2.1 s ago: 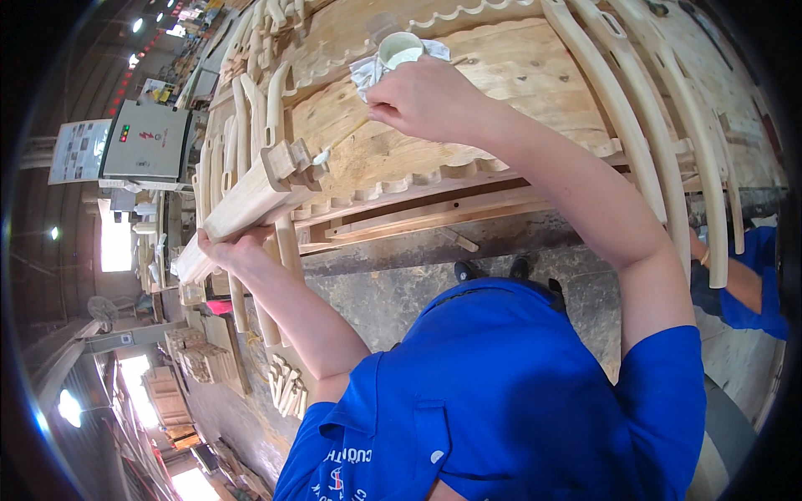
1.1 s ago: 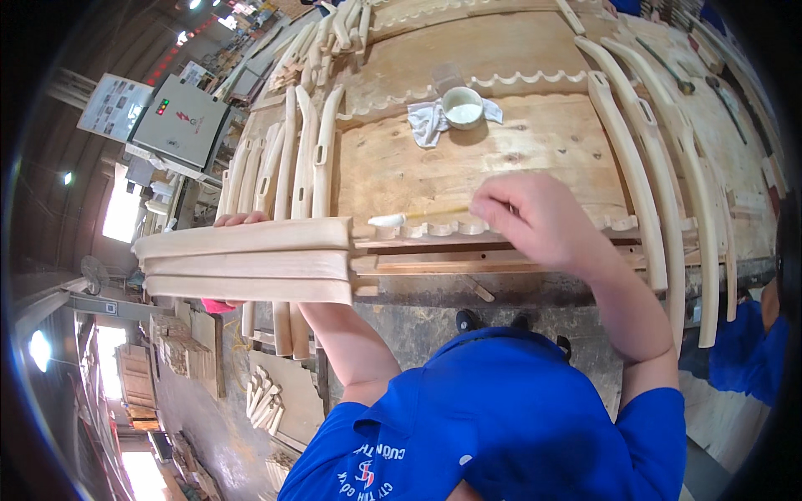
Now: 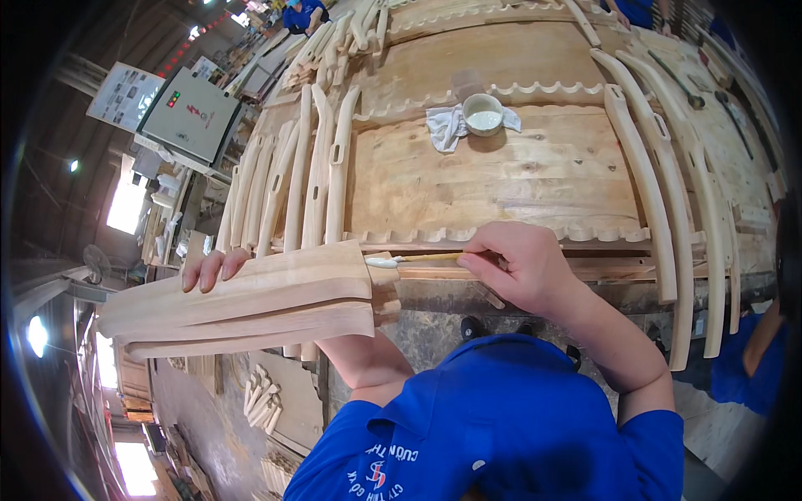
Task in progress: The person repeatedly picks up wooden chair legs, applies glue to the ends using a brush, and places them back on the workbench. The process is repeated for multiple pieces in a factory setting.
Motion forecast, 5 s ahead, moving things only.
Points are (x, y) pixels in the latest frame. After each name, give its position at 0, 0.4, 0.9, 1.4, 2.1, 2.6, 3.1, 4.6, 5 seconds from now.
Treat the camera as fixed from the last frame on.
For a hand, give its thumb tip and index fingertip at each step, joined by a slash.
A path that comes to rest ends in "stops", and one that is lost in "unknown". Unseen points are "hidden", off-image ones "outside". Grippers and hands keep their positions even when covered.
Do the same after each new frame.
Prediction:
bundle of three wooden slats: (248, 301) (246, 302) (249, 302) (248, 302) (242, 290) (222, 133) (254, 213) (246, 218) (246, 227)
thin glue brush: (429, 258) (436, 281) (432, 294) (430, 294) (439, 283) (506, 133) (501, 116) (402, 109) (403, 125)
left hand: (187, 287)/(184, 289) (187, 290)/(181, 290) (186, 306)/(180, 282) (194, 316)/(181, 288) (237, 346)/(197, 263) (279, 203)/(204, 179) (248, 249)/(260, 224) (248, 244)/(257, 231) (245, 253)/(256, 237)
right hand: (472, 261)/(482, 260) (487, 281)/(492, 276) (472, 296)/(483, 293) (465, 297)/(478, 293) (486, 284)/(491, 280) (535, 137)/(539, 137) (516, 109)/(517, 113) (442, 97)/(455, 99) (440, 118)/(453, 114)

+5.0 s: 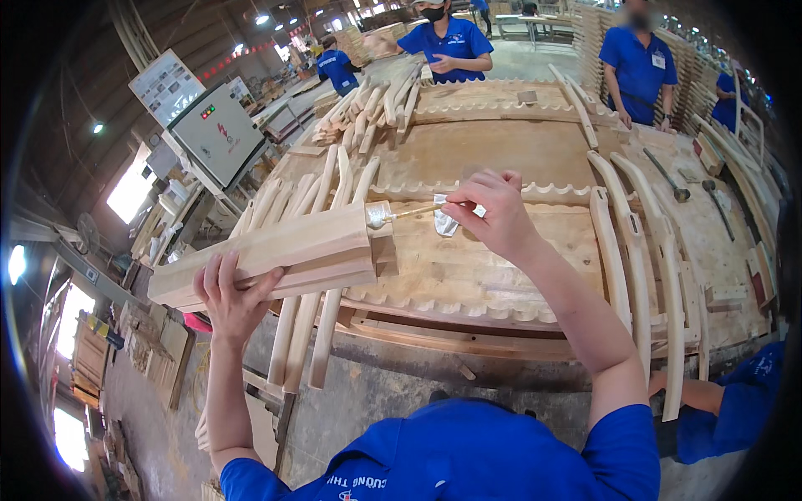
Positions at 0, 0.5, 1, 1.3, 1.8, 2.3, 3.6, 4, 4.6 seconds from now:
bundle of three wooden slats: (269, 259) (272, 258) (277, 254) (278, 254) (273, 269) (287, 300) (374, 357) (372, 363) (360, 363)
thin glue brush: (420, 210) (418, 219) (429, 239) (422, 234) (495, 206) (493, 203) (432, 250) (422, 245) (436, 255)
left hand: (260, 281)/(279, 270) (260, 285)/(272, 267) (256, 290)/(273, 265) (258, 289)/(276, 262) (275, 324)/(249, 258) (256, 318)/(285, 300) (352, 364)/(373, 366) (348, 366)/(372, 364) (341, 366)/(364, 369)
right hand: (449, 210)/(459, 208) (446, 216)/(456, 216) (461, 234)/(470, 233) (447, 235)/(458, 234) (513, 201)/(518, 204) (510, 204)/(514, 207) (445, 236)/(468, 228) (434, 237)/(448, 225) (447, 245)/(460, 233)

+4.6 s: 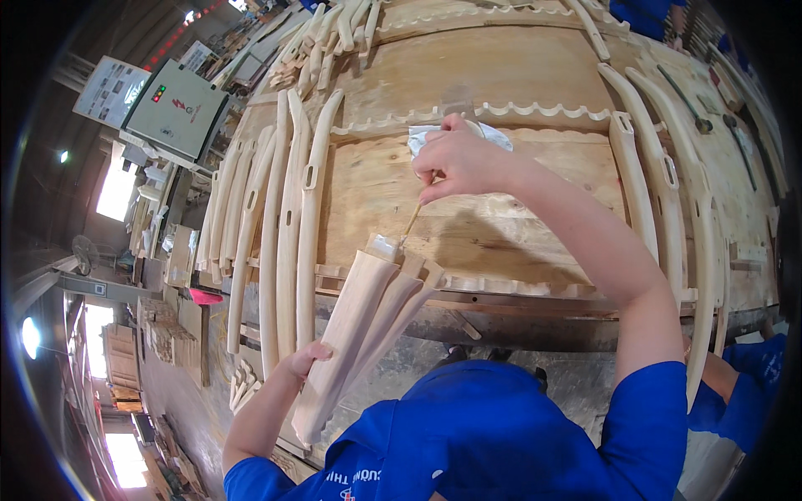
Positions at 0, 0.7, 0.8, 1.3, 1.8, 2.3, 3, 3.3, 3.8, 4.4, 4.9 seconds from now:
bundle of three wooden slats: (357, 328) (355, 329) (355, 326) (358, 322) (332, 276) (503, 349) (727, 269) (711, 217) (733, 321) hidden hidden
thin glue brush: (412, 219) (433, 230) (437, 232) (453, 236) (596, 210) (742, 422) (658, 499) (670, 493) (715, 427) hidden hidden
left hand: (328, 356)/(358, 345) (324, 352)/(358, 344) (325, 350)/(360, 342) (327, 349)/(360, 339) (298, 312)/(331, 281) (333, 223)/(456, 139) (736, 234)/(712, 208) (716, 231)/(703, 226) (585, 88)/(573, 46) (239, 243)/(240, 239) (249, 217)/(241, 211)
right hand: (425, 204)/(441, 186) (443, 224)/(460, 207) (450, 227)/(467, 211) (472, 226)/(487, 211) (617, 244)/(625, 239) (715, 450)/(713, 444) outside outside (698, 445)/(698, 439) (617, 376)/(615, 373) (550, 218)/(559, 215)

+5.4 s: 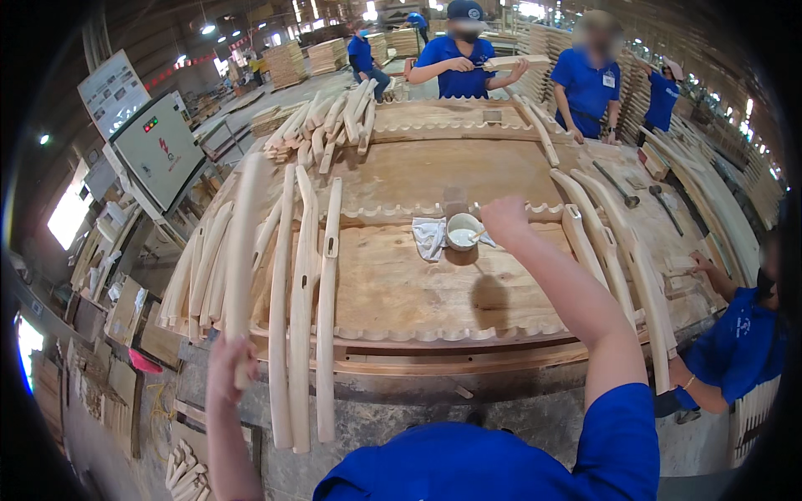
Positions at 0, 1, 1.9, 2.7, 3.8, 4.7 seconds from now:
thin glue brush: (482, 233) (473, 241) (470, 230) (475, 233) (444, 229) (439, 247)
short wooden chair leg with end slot: (242, 263) (412, 326) (422, 340) stops
left hand: (246, 335)/(245, 334) (413, 396)/(427, 387) (417, 398)/(444, 418) stops
right hand: (495, 220)/(496, 221) (488, 251)/(491, 250) (487, 224)/(488, 225) (490, 237)/(491, 234) (459, 230)/(469, 229) (460, 245)/(469, 243)

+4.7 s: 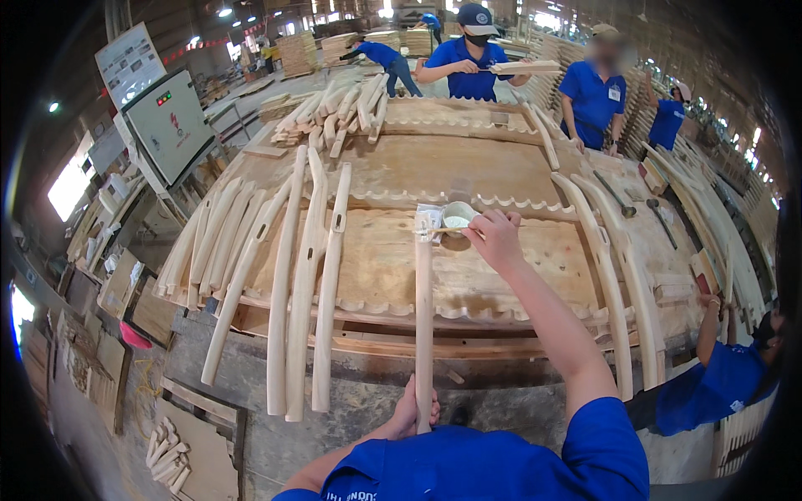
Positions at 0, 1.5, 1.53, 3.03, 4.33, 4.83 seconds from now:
thin glue brush: (446, 229) (425, 215) (426, 212) (454, 214) (630, 312) (694, 366)
short wooden chair leg with end slot: (424, 323) (433, 328) (434, 327) (429, 322) (522, 291) (595, 270)
left hand: (413, 375)/(435, 399) (423, 371)/(450, 392) (424, 371)/(452, 391) (415, 373)/(441, 400) (517, 356)/(512, 371) (596, 285)/(602, 304)
right hand: (466, 229)/(474, 228) (441, 196)/(441, 194) (438, 198)/(439, 196) (472, 215)/(483, 215) (625, 332)/(614, 331) (682, 389)/(676, 387)

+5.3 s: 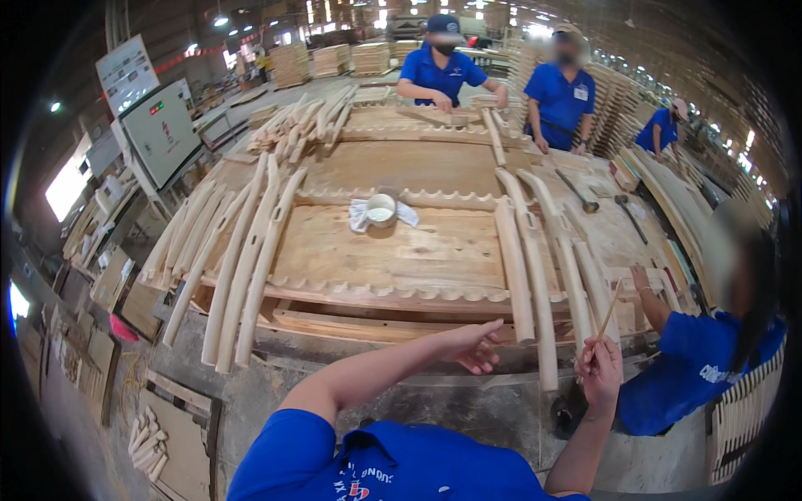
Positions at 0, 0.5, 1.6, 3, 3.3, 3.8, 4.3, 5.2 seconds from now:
thin glue brush: (608, 313) (583, 310) (588, 365) (597, 364) (588, 364) (584, 369) (583, 365) (598, 348)
short wooden chair leg with end slot: (515, 267) (505, 258) (485, 241) stops
white cloth rag: (358, 215) (358, 215) (358, 215) (358, 215) (358, 215) (346, 211) (335, 200) (400, 217)
left hand: (495, 317)/(496, 342) (527, 307)/(526, 310) (505, 298)/(478, 276) (322, 202)/(319, 205) (332, 203)/(327, 207) (324, 204)/(322, 208) (311, 198)/(316, 198) (399, 189)/(399, 184)
right hand: (599, 342)/(589, 343) (579, 351)/(571, 354) (574, 365)/(570, 372) (555, 374)/(569, 380) (548, 374)/(564, 379) (545, 375)/(561, 378) (546, 374)/(560, 376) (561, 361)/(574, 367)

